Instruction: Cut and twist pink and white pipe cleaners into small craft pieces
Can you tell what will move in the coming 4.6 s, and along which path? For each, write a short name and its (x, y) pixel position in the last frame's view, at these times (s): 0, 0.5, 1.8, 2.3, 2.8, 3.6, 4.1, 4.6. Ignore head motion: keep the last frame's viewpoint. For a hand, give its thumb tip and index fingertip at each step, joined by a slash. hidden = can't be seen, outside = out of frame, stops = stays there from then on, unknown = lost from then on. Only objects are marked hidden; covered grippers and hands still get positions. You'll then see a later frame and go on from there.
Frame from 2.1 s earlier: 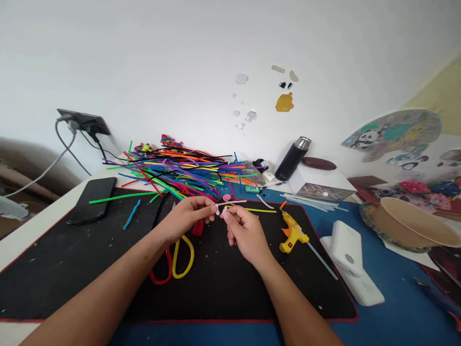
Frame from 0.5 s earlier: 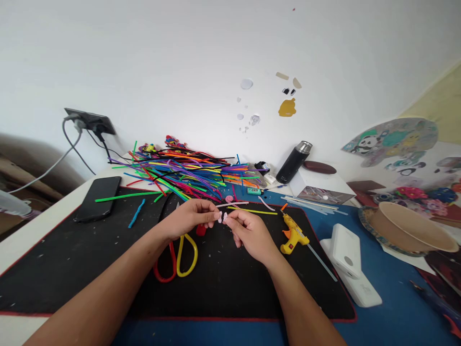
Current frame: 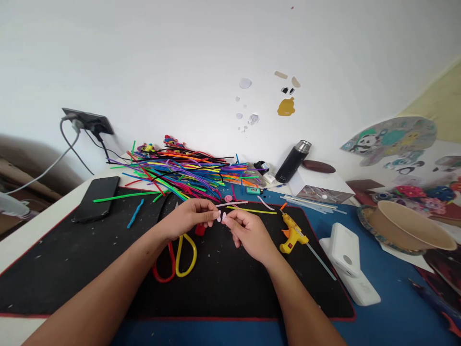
scissors with red and yellow handles: (175, 244) (175, 244) (175, 244) (175, 244) (175, 244) (175, 248) (186, 243) (203, 218)
small pale pink pipe cleaner piece: (219, 216) (218, 213) (222, 215) (220, 220) (207, 194) (204, 191) (197, 182) (177, 170)
small pale pink pipe cleaner piece: (224, 217) (223, 227) (223, 227) (223, 227) (223, 227) (223, 227) (223, 227) hidden
left hand: (223, 214)/(216, 220) (223, 210)/(216, 216) (227, 212)/(221, 217) (220, 216)/(215, 222) (207, 192)/(200, 201) (204, 190)/(198, 199) (196, 180)/(192, 190) (176, 170)/(176, 179)
right hand: (224, 217)/(224, 225) (225, 228)/(224, 232) (223, 216)/(222, 222) (222, 219)/(221, 226) (184, 252)/(189, 243) (174, 262)/(175, 250) (183, 252)/(183, 242) (198, 225)/(200, 216)

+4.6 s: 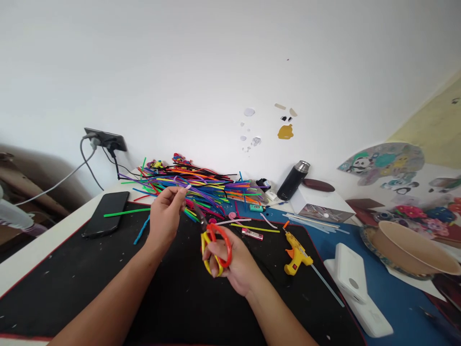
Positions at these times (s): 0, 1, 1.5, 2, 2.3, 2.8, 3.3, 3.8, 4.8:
scissors with red and yellow handles: (210, 235) (223, 236) (221, 241) (221, 246) (220, 245) (220, 243) (221, 243) (223, 241) (221, 247)
small pale pink pipe cleaner piece: (187, 188) (207, 202) (205, 201) (207, 206) (210, 210) (210, 210) (210, 211) (206, 204) (205, 206)
left hand: (186, 189)/(186, 196) (208, 199)/(205, 207) (202, 202)/(200, 210) (203, 206)/(201, 214) (206, 210)/(204, 218) (206, 211)/(204, 219) (207, 211)/(204, 219) (203, 204)/(201, 213) (202, 205)/(199, 214)
right hand: (206, 242)/(206, 233) (227, 227)/(210, 226) (211, 239)/(208, 229) (207, 244)/(208, 234) (208, 242)/(210, 233) (211, 241)/(212, 232) (209, 240)/(211, 234) (211, 238)/(208, 233) (203, 251)/(208, 231)

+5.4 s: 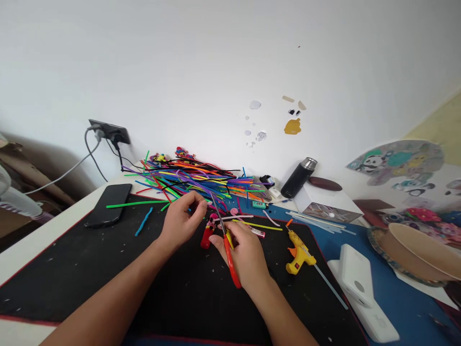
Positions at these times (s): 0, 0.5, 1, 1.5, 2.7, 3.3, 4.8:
right hand: (212, 236)/(217, 228) (212, 235)/(217, 229) (213, 235)/(217, 230) (213, 237)/(217, 234) (206, 239)/(213, 240) (203, 243)/(206, 245) (207, 239)/(208, 235)

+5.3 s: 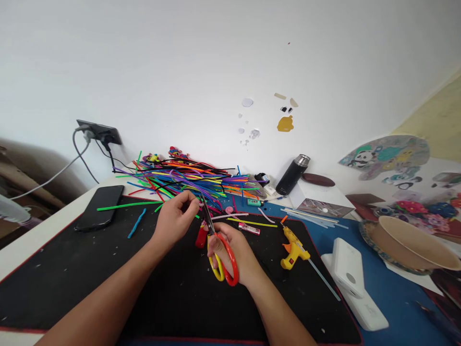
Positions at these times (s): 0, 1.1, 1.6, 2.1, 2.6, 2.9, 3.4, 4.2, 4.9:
scissors with red and yellow handles: (216, 240) (220, 237) (220, 239) (218, 242) (218, 243) (218, 242) (217, 243) (203, 258) (188, 271)
small pale pink pipe cleaner piece: (201, 204) (196, 200) (198, 201) (201, 203) (203, 204) (203, 204) (203, 204) (193, 196) (206, 206)
left hand: (198, 200)/(193, 211) (193, 195)/(189, 207) (196, 197)/(190, 210) (200, 201)/(192, 212) (202, 203)/(195, 213) (201, 203)/(195, 213) (201, 203)/(195, 213) (190, 191)/(188, 204) (205, 199)/(197, 212)
right hand: (209, 237)/(202, 231) (243, 221)/(203, 226) (212, 227)/(205, 235) (201, 237)/(203, 240) (200, 238)/(203, 239) (200, 238)/(204, 239) (202, 238)/(207, 241) (186, 257)/(196, 254) (179, 276)/(187, 266)

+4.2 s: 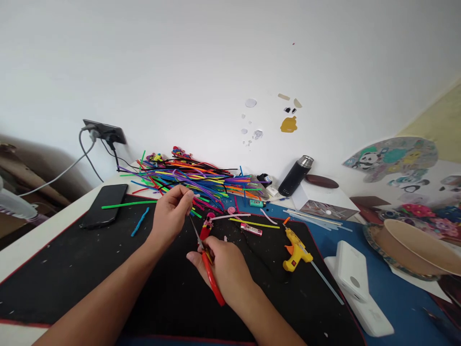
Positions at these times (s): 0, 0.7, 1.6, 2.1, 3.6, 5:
scissors with red and yellow handles: (205, 258) (190, 271) (191, 280) stops
small pale pink pipe cleaner piece: (196, 196) (208, 206) (216, 217) (221, 224) stops
left hand: (193, 191)/(190, 204) (208, 199)/(200, 212) (219, 211)/(211, 221) (223, 217)/(216, 228) (225, 220)/(218, 227) (222, 218)/(217, 222)
right hand: (188, 256)/(198, 253) (181, 276)/(189, 265) (228, 214)/(221, 223) (222, 221)/(218, 231) (222, 227)/(222, 236) (223, 222)/(219, 231)

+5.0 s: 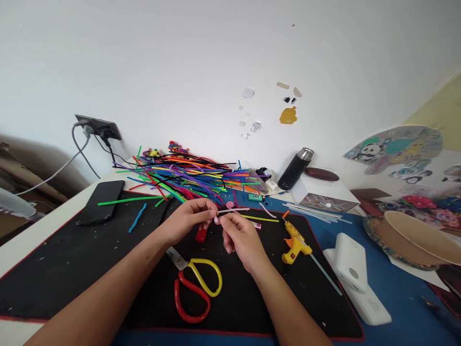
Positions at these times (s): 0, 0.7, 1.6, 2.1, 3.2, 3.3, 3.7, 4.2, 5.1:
small pale pink pipe cleaner piece: (217, 219) (217, 223) (221, 214) (219, 213) (231, 211) (233, 210) (233, 210) stops
left hand: (219, 212)/(214, 216) (223, 216)/(219, 219) (225, 218)/(218, 217) (223, 218)/(217, 218) (221, 214)/(219, 217) (218, 218)/(221, 221) (225, 230)/(227, 231) (224, 230)/(225, 234) (222, 232)/(221, 231)
right hand: (220, 216)/(217, 225) (217, 221)/(218, 230) (222, 217)/(221, 225) (231, 210)/(228, 216) (232, 209)/(232, 217) (234, 207)/(234, 216) (234, 207)/(234, 216) stops

